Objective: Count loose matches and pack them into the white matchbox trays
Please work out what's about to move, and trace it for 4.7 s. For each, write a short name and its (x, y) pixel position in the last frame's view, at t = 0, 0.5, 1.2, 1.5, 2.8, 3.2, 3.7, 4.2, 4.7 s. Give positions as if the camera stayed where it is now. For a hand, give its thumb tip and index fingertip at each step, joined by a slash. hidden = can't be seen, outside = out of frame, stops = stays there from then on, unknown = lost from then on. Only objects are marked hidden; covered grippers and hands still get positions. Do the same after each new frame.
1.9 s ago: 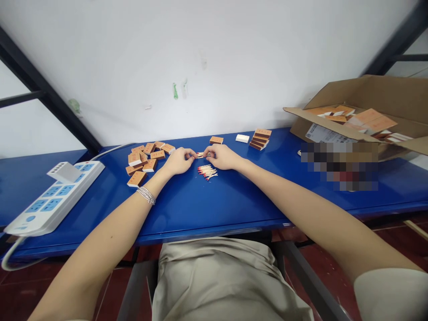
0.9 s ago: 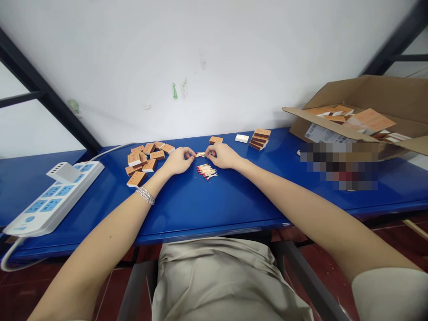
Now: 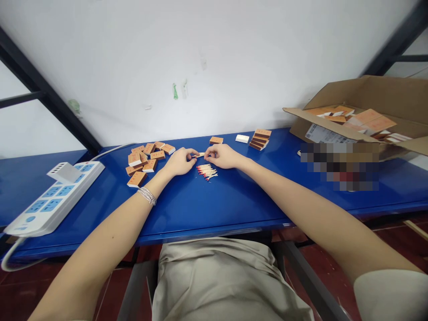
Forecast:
left hand: (196, 159)/(199, 155) (196, 160)/(198, 156) (201, 161)/(199, 166) (198, 157)/(199, 161) (196, 160)/(197, 160) (195, 159)/(196, 161) (194, 160)/(195, 162) (197, 159)/(197, 160) (202, 156)/(201, 158)

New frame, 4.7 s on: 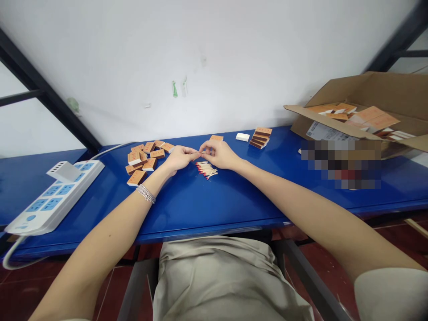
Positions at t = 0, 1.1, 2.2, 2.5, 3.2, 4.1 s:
right hand: (202, 155)/(200, 154) (208, 157)/(206, 158) (212, 159)/(206, 160) (215, 155)/(209, 154) (211, 153)/(208, 154) (216, 152)/(212, 152)

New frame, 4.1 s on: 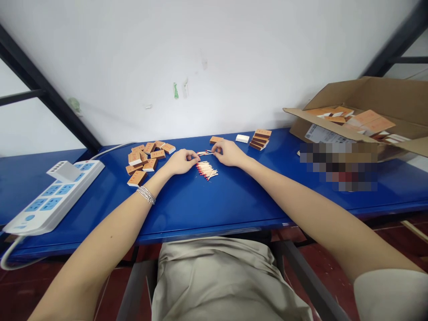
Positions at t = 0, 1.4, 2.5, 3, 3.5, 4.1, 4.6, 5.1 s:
white matchbox tray: (242, 138) (242, 138) (234, 176) stops
left hand: (199, 159)/(199, 161) (215, 183)/(207, 163) (210, 180)/(208, 170) (210, 179)/(209, 171) (208, 177)/(208, 170) (207, 174)/(208, 172) (208, 173)/(205, 175) (207, 172)/(204, 172)
right hand: (216, 154)/(212, 153) (232, 146)/(236, 142) (221, 179)/(217, 168) (212, 181)/(212, 170) (212, 178)/(211, 171) (210, 176)/(211, 171) (209, 174)/(210, 171) (210, 172)/(212, 173)

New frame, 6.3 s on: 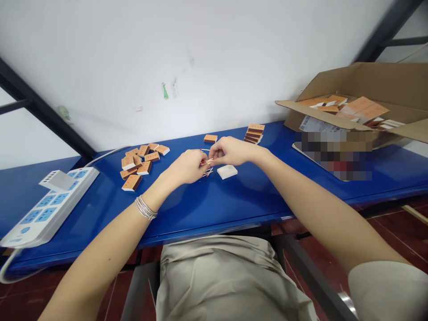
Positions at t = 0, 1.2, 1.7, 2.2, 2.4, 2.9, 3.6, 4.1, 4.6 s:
bunch of red-tipped matches: (207, 162) (223, 169) (223, 171) (224, 170) (224, 171) (224, 172) (225, 173) (226, 172) (224, 168)
left hand: (210, 164)/(205, 170) (226, 170)/(224, 173) (215, 177)/(215, 168) (221, 173)/(221, 171) (217, 171)/(218, 168) (217, 173)/(215, 172) (218, 175)/(220, 174) (226, 182)/(218, 173) (222, 175)/(217, 170)
right hand: (210, 166)/(212, 164) (235, 167)/(229, 164) (233, 177)/(223, 164) (232, 178)/(224, 168) (229, 175)/(224, 165) (224, 180)/(222, 169) (225, 177)/(223, 172) (228, 171)/(223, 171) (227, 168)/(222, 168)

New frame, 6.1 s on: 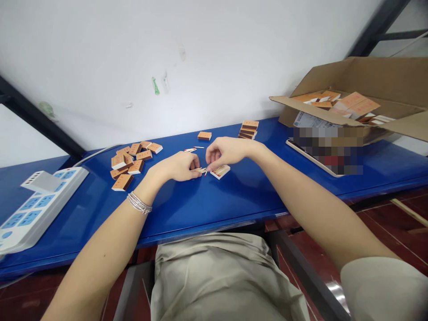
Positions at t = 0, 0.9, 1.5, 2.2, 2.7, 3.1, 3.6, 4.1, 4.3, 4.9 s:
small bunch of red-tipped matches: (203, 170) (199, 171) (199, 169) (207, 165) (221, 171) hidden hidden hidden hidden hidden
left hand: (202, 175)/(197, 171) (192, 175)/(194, 171) (202, 173)/(197, 171) (209, 168)/(206, 169) (226, 174)/(218, 177) (224, 175)/(216, 174) (217, 176)/(215, 175) (215, 175)/(214, 173) (214, 174)/(215, 173) (224, 185)/(215, 173)
right hand: (212, 172)/(211, 166) (211, 171)/(211, 170) (203, 173)/(203, 170) (211, 169)/(212, 166) (222, 178)/(221, 172) (229, 176)/(223, 168) (227, 181)/(226, 174) (230, 179)/(229, 172) (228, 179)/(228, 173) (225, 178)/(224, 170)

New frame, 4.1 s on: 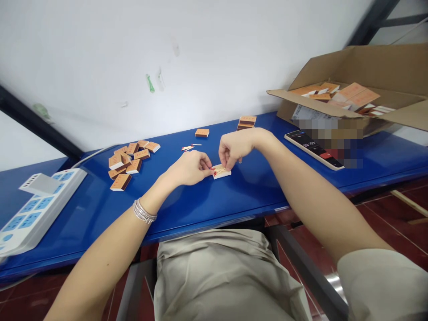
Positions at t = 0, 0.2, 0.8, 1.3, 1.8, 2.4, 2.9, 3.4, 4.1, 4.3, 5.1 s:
white matchbox tray: (221, 171) (222, 171) (223, 171) (222, 171) (223, 170) (222, 169) (217, 162) (221, 166) (221, 171) stops
bunch of red-tipped matches: (220, 169) (220, 170) (222, 170) (221, 170) (222, 169) (221, 168) (217, 161) (220, 166) (220, 171) stops
left hand: (213, 173)/(212, 170) (211, 171)/(213, 170) (222, 182)/(213, 171) (220, 177)/(214, 169) (221, 179)/(213, 168) (220, 177)/(217, 167) (217, 172)/(213, 159) (221, 176)/(217, 163) (201, 169)/(197, 162) (204, 176)/(199, 164) (199, 167)/(199, 166)
right hand: (228, 175)/(227, 169) (226, 176)/(226, 169) (223, 175)/(222, 167) (222, 175)/(219, 170) (219, 175)/(219, 168) (224, 176)/(224, 167) (219, 160)/(222, 154) (218, 148)/(224, 144) (228, 181)/(220, 169) (228, 181)/(219, 170) (204, 166)/(204, 164)

